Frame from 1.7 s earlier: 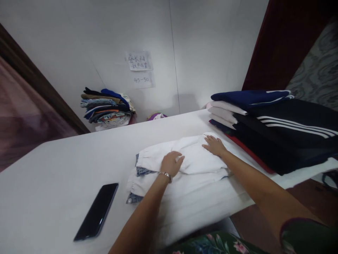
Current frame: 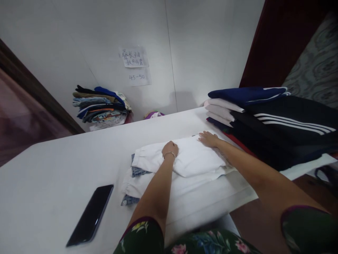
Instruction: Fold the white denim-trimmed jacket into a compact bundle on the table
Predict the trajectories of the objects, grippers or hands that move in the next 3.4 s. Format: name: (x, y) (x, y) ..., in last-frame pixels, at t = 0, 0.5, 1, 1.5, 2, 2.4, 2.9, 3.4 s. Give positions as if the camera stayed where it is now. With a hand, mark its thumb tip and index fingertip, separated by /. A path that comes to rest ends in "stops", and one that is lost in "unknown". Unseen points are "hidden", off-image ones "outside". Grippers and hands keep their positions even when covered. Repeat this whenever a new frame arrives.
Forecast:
left hand: (174, 144)/(174, 146) (174, 142)/(173, 143) (196, 156)/(190, 148) (196, 156)/(190, 147) unknown
right hand: (198, 138)/(199, 133) (197, 152)/(196, 144) (211, 142)/(208, 139) (249, 171)/(245, 160) (244, 162)/(239, 158) (242, 169)/(238, 157) (238, 166)/(238, 157) (236, 168)/(235, 156)

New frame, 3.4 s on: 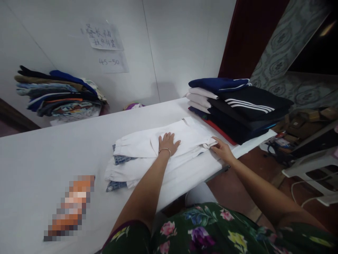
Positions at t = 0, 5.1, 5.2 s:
left hand: (178, 140)/(173, 134) (124, 151)/(115, 156) (122, 148)/(121, 158)
right hand: (211, 146)/(210, 137) (175, 140)/(175, 134) (175, 140)/(175, 133)

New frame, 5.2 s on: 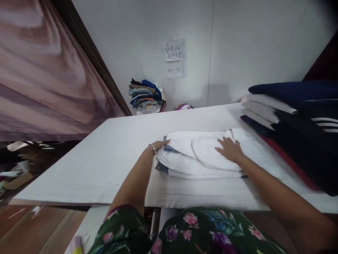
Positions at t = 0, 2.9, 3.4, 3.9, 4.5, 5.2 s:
white denim-trimmed jacket: (202, 153) (231, 146) (243, 149) (239, 150) (233, 150) (237, 151)
left hand: (172, 140)/(169, 147) (253, 133)/(240, 123) (246, 130)/(241, 122) (242, 148)/(235, 137) (241, 150)/(236, 139) (216, 142)/(208, 139)

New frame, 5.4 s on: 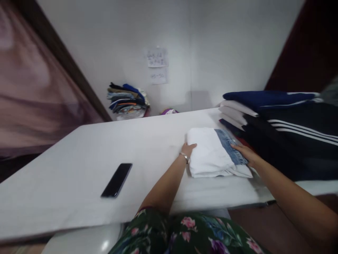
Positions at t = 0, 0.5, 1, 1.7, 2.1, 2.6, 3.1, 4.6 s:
white denim-trimmed jacket: (215, 152) (198, 158) (197, 159) (198, 156) (196, 156) (195, 156) (195, 157) (199, 160)
left hand: (198, 144)/(192, 142) (181, 151)/(173, 145) (197, 160)/(192, 149) (193, 163)/(191, 153) (199, 175)/(200, 161) (199, 164)/(200, 156) (201, 177)/(203, 165) (189, 156)/(183, 146)
right hand: (229, 146)/(228, 145) (214, 154)/(216, 144) (197, 144)/(200, 137) (230, 160)/(229, 153) (223, 181)/(225, 162) (218, 173)/(223, 156) (224, 168)/(225, 154) (192, 140)/(195, 133)

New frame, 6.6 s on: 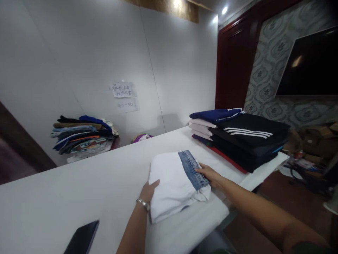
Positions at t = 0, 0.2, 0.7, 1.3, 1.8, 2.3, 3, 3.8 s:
white denim-trimmed jacket: (177, 182) (178, 181) (180, 182) (180, 181) (176, 170) (178, 178) stops
left hand: (160, 181)/(158, 180) (161, 182)/(158, 181) (149, 196)/(146, 190) (156, 193)/(158, 178) (152, 176)/(150, 169) (157, 171)/(155, 175) (172, 174)/(164, 171) (172, 174)/(164, 170)
right hand: (194, 169)/(194, 162) (194, 170)/(194, 161) (201, 172)/(202, 165) (204, 173)/(193, 162) (195, 159)/(191, 155) (188, 157)/(187, 161) (179, 164)/(179, 159) (198, 182)/(196, 168)

